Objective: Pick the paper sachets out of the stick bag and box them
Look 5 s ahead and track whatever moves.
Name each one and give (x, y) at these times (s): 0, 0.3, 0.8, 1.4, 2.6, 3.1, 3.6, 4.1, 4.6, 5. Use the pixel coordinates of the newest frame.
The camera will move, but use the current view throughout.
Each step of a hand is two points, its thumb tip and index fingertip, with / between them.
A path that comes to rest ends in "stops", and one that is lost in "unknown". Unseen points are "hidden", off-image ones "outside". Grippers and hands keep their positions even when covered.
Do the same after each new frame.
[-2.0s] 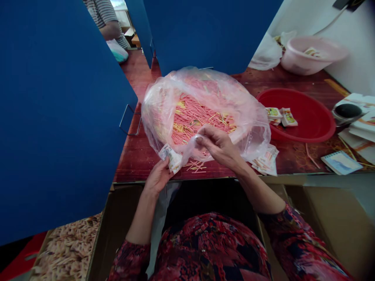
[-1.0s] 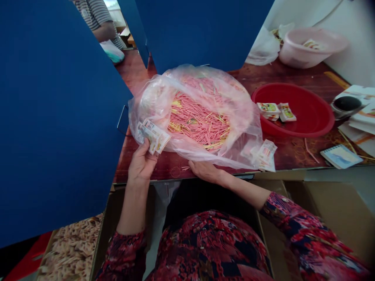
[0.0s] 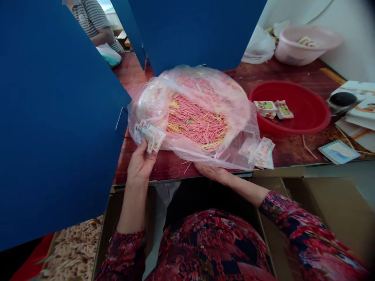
stack of printed sachets: (151, 136) (150, 135) (150, 135) (146, 135) (141, 137) (147, 164) (142, 161) (154, 158) (137, 154) (145, 160)
few pink and yellow sticks: (190, 165) (187, 169) (204, 149) hidden hidden hidden hidden hidden hidden hidden
left hand: (146, 140)/(137, 129) (145, 138)/(138, 128) (145, 140)/(136, 130) (142, 139)/(138, 130) (135, 142)/(134, 135) (147, 162)/(145, 165) (141, 162)/(140, 161) (157, 156)/(158, 161) (133, 152)/(136, 149) (162, 146)/(162, 142)
right hand: (198, 162)/(191, 163) (198, 171)/(194, 174) (201, 153)/(201, 154) (197, 170)/(194, 169) (206, 164)/(202, 162) (214, 168)/(208, 166) (201, 144)/(197, 147) (184, 141)/(184, 140) (189, 134)/(187, 137) (192, 137)/(193, 137)

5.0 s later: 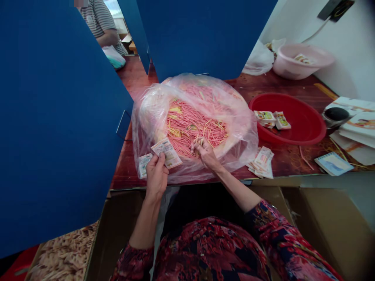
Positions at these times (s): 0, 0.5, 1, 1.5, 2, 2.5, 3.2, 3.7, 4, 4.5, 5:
printed sachet: (166, 153) (168, 156) (189, 160) (186, 164) (187, 160) (182, 162) (186, 169) (190, 171) stops
small bunch of sticks: (197, 145) (198, 150) (197, 148) (199, 151) (197, 158) (195, 158) (199, 155) (203, 151) (198, 154) stops
left hand: (165, 152)/(164, 148) (167, 154)/(167, 151) (188, 158)/(191, 159) (188, 161)/(190, 159) (186, 157)/(186, 153) (182, 159)/(180, 157) (185, 163)/(185, 163) (188, 165)/(189, 166) (189, 165)/(191, 164) stops
right hand: (195, 144)/(195, 144) (197, 143)/(198, 142) (192, 143)/(196, 141) (199, 141)/(201, 141) (190, 147)/(194, 151) (193, 145)/(196, 147) (185, 154)/(193, 159) (204, 135)/(207, 140) (199, 139)/(200, 143) (199, 144)/(195, 145) (204, 141)/(201, 142)

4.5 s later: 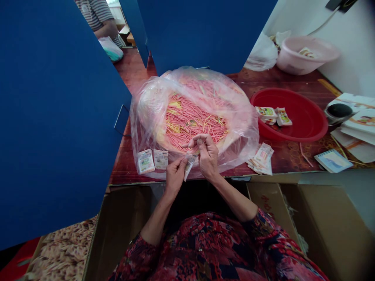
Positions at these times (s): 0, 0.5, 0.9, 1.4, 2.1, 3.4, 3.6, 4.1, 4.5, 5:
printed sachet: (190, 165) (190, 166) (191, 167) (186, 155) (196, 156) hidden hidden hidden hidden hidden
printed sachet: (161, 159) (161, 159) (161, 159) (161, 159) (161, 159) (177, 168) (177, 170) (176, 170) (171, 164) (165, 160)
small bunch of sticks: (196, 151) (197, 151) (197, 152) (186, 160) hidden hidden hidden hidden hidden hidden
left hand: (188, 158)/(190, 158) (188, 159)/(191, 159) (189, 160)/(191, 158) (182, 153)/(184, 152) (198, 157)/(194, 154) (175, 163)/(175, 164) (176, 165)/(177, 167) (175, 164)/(175, 167) (167, 163)/(168, 163) (160, 159)/(163, 160)
right hand: (199, 139)/(195, 140) (203, 136)/(200, 137) (199, 136)/(197, 138) (188, 149)/(188, 143) (197, 151)/(200, 152) (176, 160)/(177, 161) (177, 162)/(180, 162) (179, 156)/(181, 161) (184, 145)/(185, 143) (187, 141)/(186, 142)

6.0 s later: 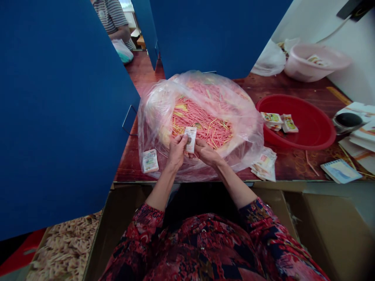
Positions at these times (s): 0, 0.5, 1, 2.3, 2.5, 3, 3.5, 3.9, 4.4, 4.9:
printed sachet: (190, 140) (173, 147) (180, 157) (188, 163) (189, 163) (186, 165) (185, 157) (191, 158) (214, 170) hidden
small bunch of sticks: (193, 153) (193, 153) (198, 152) (195, 149) (194, 150) (187, 161) (189, 161) (191, 162) hidden hidden
left hand: (189, 133)/(188, 138) (170, 144)/(170, 146) (179, 153)/(179, 154) (184, 162)/(185, 157) (185, 162)/(186, 157) (185, 158)/(185, 154) (183, 154)/(178, 151) (187, 156)/(189, 153) (207, 171)/(207, 169) (150, 161)/(145, 158)
right hand: (187, 143)/(188, 148) (190, 155)/(189, 154) (198, 143)/(201, 143) (197, 138)/(198, 141) (198, 140)/(198, 142) (185, 149)/(182, 152) (188, 151)/(192, 154) (195, 149)/(200, 152) (216, 156)/(213, 159) (270, 148)/(267, 148)

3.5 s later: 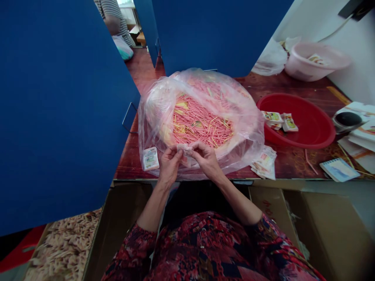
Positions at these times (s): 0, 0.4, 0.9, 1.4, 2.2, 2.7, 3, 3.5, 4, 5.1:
stack of printed sachets: (151, 158) (151, 158) (151, 158) (151, 158) (146, 159) (162, 156) stops
printed sachet: (186, 155) (192, 155) (212, 168) hidden hidden hidden hidden hidden hidden hidden
printed sachet: hidden hidden hidden hidden (151, 158) (171, 178) (180, 176) (183, 170) (186, 169) (175, 163)
left hand: (183, 152)/(179, 148) (187, 153)/(190, 151) (208, 169)/(208, 166) (150, 159)/(145, 156) (142, 160)/(140, 160) (155, 165)/(156, 162) (153, 161)/(143, 156) (175, 161)/(172, 155) (189, 160)/(187, 162) (172, 157)/(174, 163)
right hand: (189, 149)/(193, 152) (196, 146)/(200, 150) (216, 154)/(214, 157) (270, 147)/(267, 147) (178, 166)/(172, 166) (174, 166)/(178, 171) (183, 165)/(188, 170) (186, 157)/(187, 162) (187, 157)/(188, 159) (201, 130)/(200, 130)

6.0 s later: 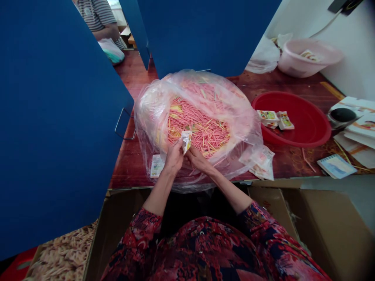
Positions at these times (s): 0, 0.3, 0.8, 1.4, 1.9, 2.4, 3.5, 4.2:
printed sachet: (186, 141) (172, 142) (176, 149) (169, 156) (170, 158) (180, 164) (184, 161) (283, 156)
small bunch of sticks: (190, 152) (195, 152) (191, 153) (193, 153) (190, 153) (192, 153) (184, 164) hidden
left hand: (182, 137)/(185, 136) (169, 138)/(173, 135) (172, 146)/(174, 146) (167, 151)/(167, 150) (167, 152)/(168, 153) (178, 159)/(179, 160) (179, 158)/(180, 155) (159, 163)/(157, 161)
right hand: (182, 149)/(185, 154) (191, 144)/(193, 146) (188, 151)/(186, 146) (197, 139)/(199, 142) (192, 142)/(191, 145) (195, 139)/(199, 140) (185, 152)/(187, 157) (296, 151)/(290, 153)

